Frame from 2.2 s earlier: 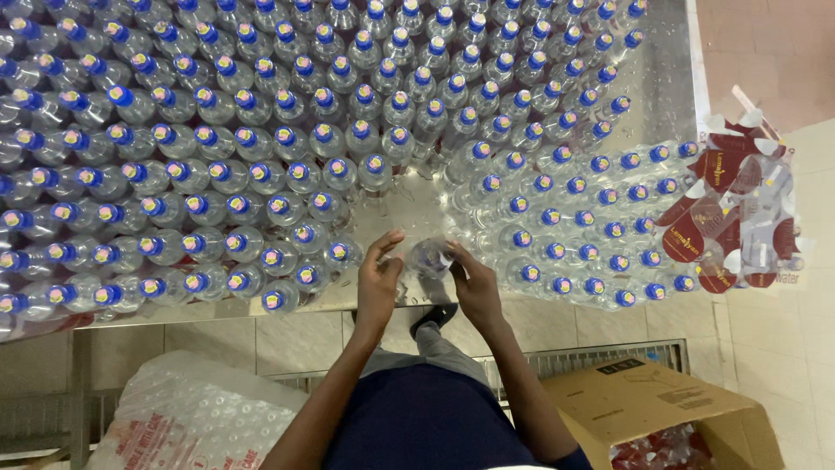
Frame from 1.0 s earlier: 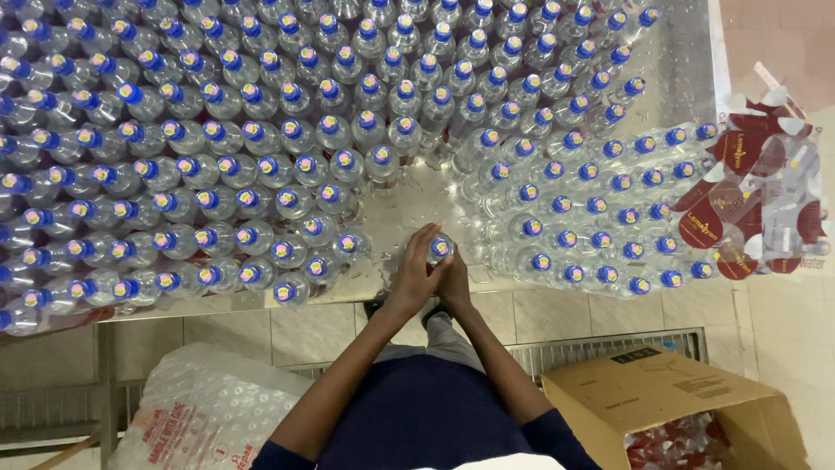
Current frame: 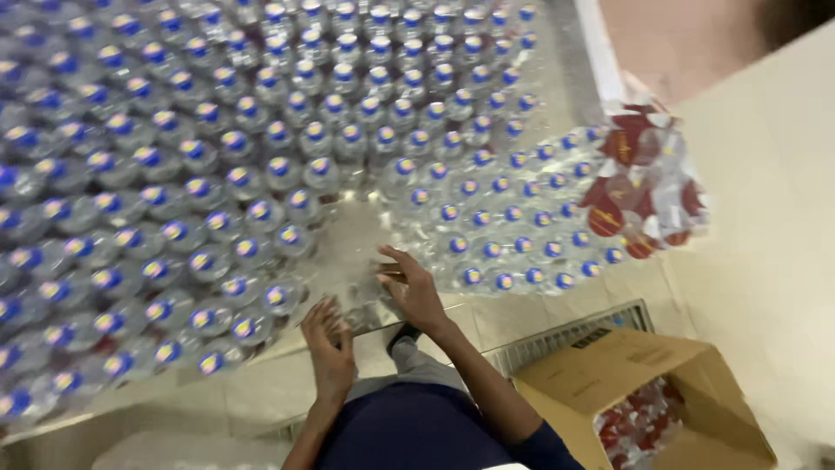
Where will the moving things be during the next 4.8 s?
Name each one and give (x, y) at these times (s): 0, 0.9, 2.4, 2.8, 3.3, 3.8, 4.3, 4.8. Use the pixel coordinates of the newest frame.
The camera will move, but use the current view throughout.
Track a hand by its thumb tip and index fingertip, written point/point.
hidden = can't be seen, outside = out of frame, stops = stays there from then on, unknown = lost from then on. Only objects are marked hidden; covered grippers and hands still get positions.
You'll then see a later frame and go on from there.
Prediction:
clear water bottle with blue cap: hidden hidden (352, 284) (363, 283) (363, 283) (366, 276) stops
maroon and clear label sleeve: hidden (628, 193) (314, 302) (350, 292) (384, 292) (370, 274) (366, 277) (368, 282)
left hand: (344, 323)/(330, 301) (453, 271)/(451, 252) (334, 296)/(314, 277) (372, 317)/(343, 265) (344, 288)/(348, 272) (343, 300)/(338, 269) (346, 296)/(334, 264) (377, 281)/(357, 253)
right hand: (380, 277)/(380, 249) (620, 230)/(609, 200) (357, 293)/(359, 262) (371, 310)/(376, 289) (408, 293)/(400, 285) (391, 295)/(374, 268) (348, 284)/(370, 251) (347, 285)/(358, 265)

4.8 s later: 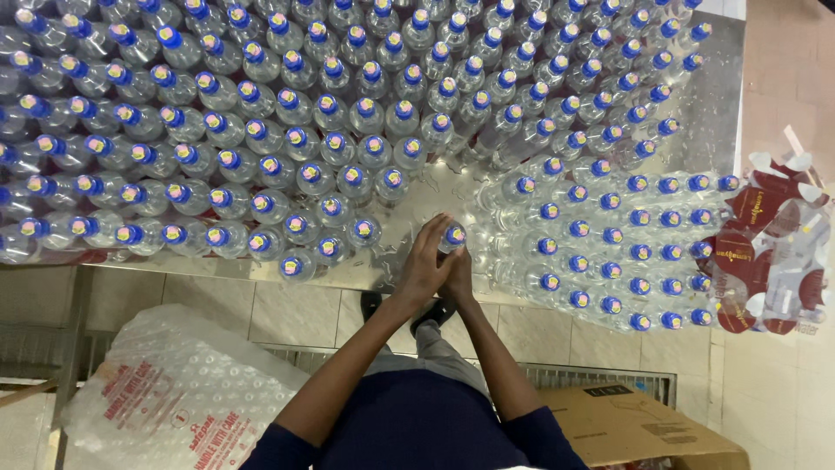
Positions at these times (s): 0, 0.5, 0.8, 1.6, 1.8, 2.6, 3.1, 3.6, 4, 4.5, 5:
clear water bottle with blue cap: (451, 240) (404, 225) (390, 223) (384, 222) stops
clear water bottle with blue cap: hidden hidden hidden hidden hidden (518, 200) (518, 200) (475, 241) (468, 258) (468, 258) (480, 257)
maroon and clear label sleeve: (447, 249) (404, 235) hidden hidden hidden hidden hidden hidden hidden hidden hidden
maroon and clear label sleeve: hidden hidden hidden hidden hidden (807, 201) (475, 262) (431, 257) (448, 250) (479, 297) (486, 266)
left hand: (461, 251)/(452, 217) (369, 281)/(353, 273) (325, 279)/(283, 280) (346, 275)/(295, 282) (330, 288)/(281, 303) (482, 300)/(476, 292) (476, 274)/(456, 253) (434, 266)/(415, 255) (474, 268)/(455, 260) (457, 267)/(471, 269) (459, 241)/(466, 227)
right hand: (424, 245)/(439, 231) (386, 243)/(415, 208) (386, 237)/(395, 218) (374, 267)/(384, 246) (485, 287)/(487, 274) (779, 215)/(782, 203) (552, 238)/(542, 222) (470, 244)/(480, 232) (452, 281)/(470, 242) (496, 288)/(496, 284) (510, 262)/(508, 257)

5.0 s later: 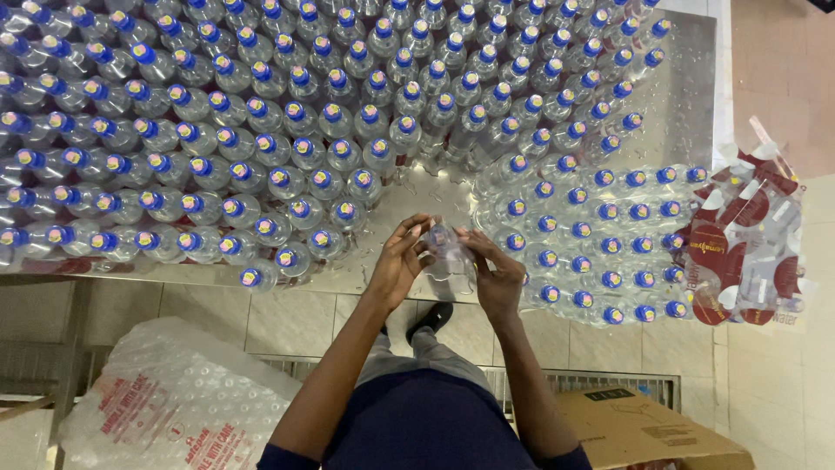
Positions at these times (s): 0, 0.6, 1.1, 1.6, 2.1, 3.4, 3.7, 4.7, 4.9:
clear water bottle with blue cap: (440, 244) (433, 244) (437, 241) (435, 241) (443, 171) (439, 149) stops
clear water bottle with blue cap: hidden (508, 277) (508, 277) (508, 277) (508, 277) (447, 263) (444, 270) stops
maroon and clear label sleeve: (445, 252) (433, 247) (434, 247) (433, 253) (438, 186) hidden hidden hidden hidden
maroon and clear label sleeve: hidden hidden hidden hidden hidden (726, 227) (613, 233) (604, 254) (554, 246)
maroon and clear label sleeve: hidden hidden hidden hidden hidden hidden hidden (717, 262) (763, 237)
left hand: (419, 229)/(426, 216) (414, 263)/(412, 226) (440, 267)/(423, 212) (447, 254)/(437, 217) (431, 241)/(415, 204) (458, 275)/(448, 243) (465, 284)/(445, 247) (586, 242)/(589, 235) (547, 242)/(538, 238)
right hand: (466, 247)/(462, 242) (426, 260)/(465, 204) (421, 262)/(452, 211) (415, 251)/(439, 222) (420, 188)/(449, 174) (719, 261)/(725, 240) (613, 255)/(599, 255) (731, 260)/(780, 238) (749, 257)/(804, 242)

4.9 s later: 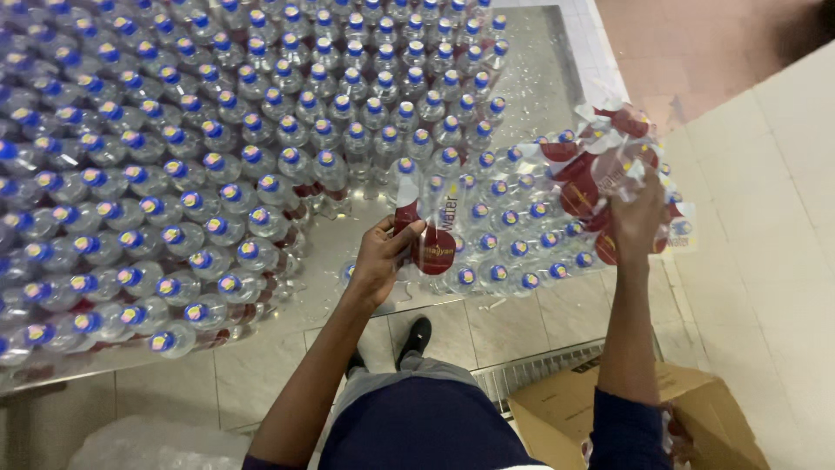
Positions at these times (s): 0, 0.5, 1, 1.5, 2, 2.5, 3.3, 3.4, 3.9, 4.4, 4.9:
maroon and clear label sleeve: (429, 227) (340, 267) (353, 303) (358, 300) (358, 303) (348, 300) (357, 273) (346, 277) (336, 277) (345, 286) (349, 279)
left hand: (421, 224)/(414, 224) (352, 272)/(328, 249) (303, 274)/(334, 271) (344, 286)/(339, 271) (344, 288)/(339, 280) (309, 282)/(308, 273) (336, 269)/(333, 266) (333, 270)/(331, 268) (333, 280)/(326, 267) (323, 302)/(316, 276) (362, 288)/(321, 253)
right hand: (611, 194)/(647, 169) (343, 284)/(355, 249) (360, 282)/(363, 270) (359, 282)/(360, 273) (364, 282)/(361, 277) (366, 284)/(358, 281) (351, 285)/(362, 234) (349, 280)/(356, 238) (331, 294)/(350, 217) (359, 290)/(359, 230) (355, 295)/(361, 240)

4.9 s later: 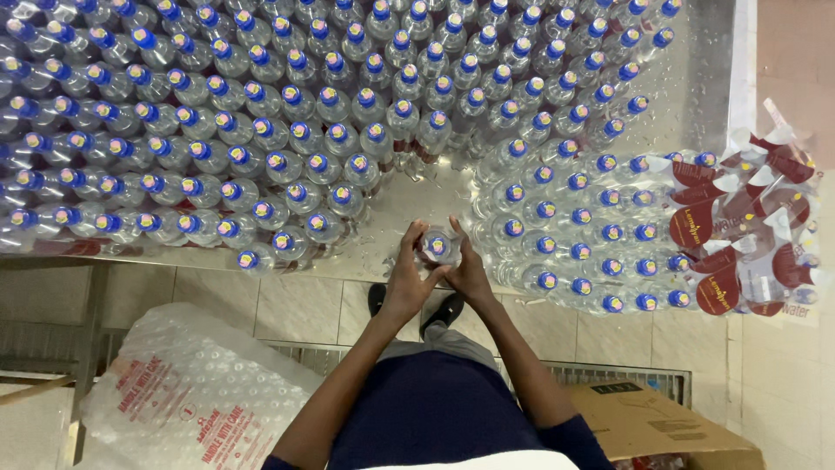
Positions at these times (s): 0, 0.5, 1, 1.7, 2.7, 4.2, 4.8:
clear water bottle with blue cap: (436, 248) (435, 250) (424, 212) (415, 154) stops
clear water bottle with blue cap: hidden hidden hidden hidden (495, 239) (443, 250) (438, 244)
maroon and clear label sleeve: (434, 252) (434, 260) (420, 225) hidden hidden hidden hidden
maroon and clear label sleeve: hidden hidden hidden (706, 223) (417, 253) (454, 256) (441, 243)
left hand: (448, 266)/(417, 220) (450, 264)/(434, 226) (434, 232)/(413, 192) (511, 287)/(513, 256) (423, 255)/(402, 237) (429, 238)/(433, 226) (421, 264)/(424, 229)
right hand: (432, 267)/(454, 215) (422, 266)/(438, 223) (394, 226)/(403, 210) (661, 248)/(654, 223) (492, 240)/(505, 222) (477, 263)/(462, 236) (435, 260)/(459, 211)

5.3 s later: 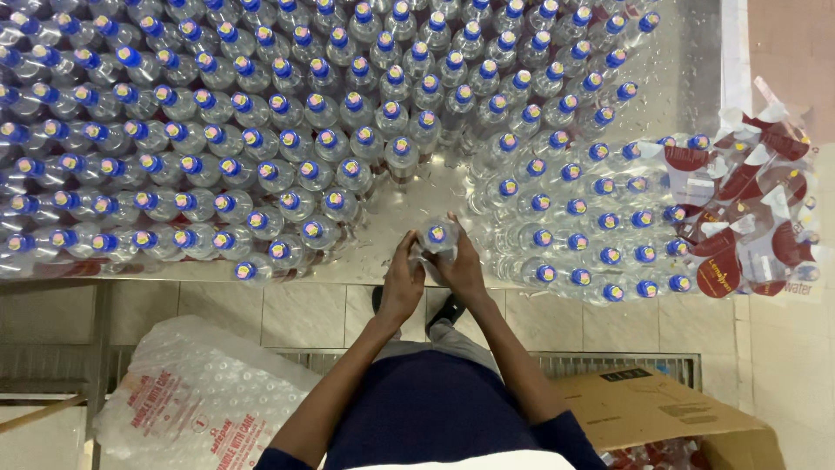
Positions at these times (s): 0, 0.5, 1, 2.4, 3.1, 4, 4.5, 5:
clear water bottle with blue cap: (437, 239) (434, 237) (401, 200) (384, 192) stops
clear water bottle with blue cap: hidden hidden hidden (511, 205) (420, 246) stops
maroon and clear label sleeve: (438, 243) (433, 247) (402, 217) hidden hidden hidden hidden hidden
maroon and clear label sleeve: hidden hidden hidden (448, 259) (377, 237) (436, 260) (426, 249) (417, 245)
left hand: (419, 264)/(413, 231) (446, 246)/(436, 217) (419, 219)/(391, 179) (459, 255)/(438, 230) (394, 229)/(382, 241) (411, 260)/(418, 248) (398, 239)/(404, 227) (396, 265)/(395, 231)
right hand: (420, 253)/(451, 211) (420, 253)/(437, 225) (395, 219)/(412, 191) (510, 193)/(523, 180) (418, 252)/(417, 234) (437, 255)/(433, 250) (441, 243)/(435, 236) (404, 270)/(428, 213)

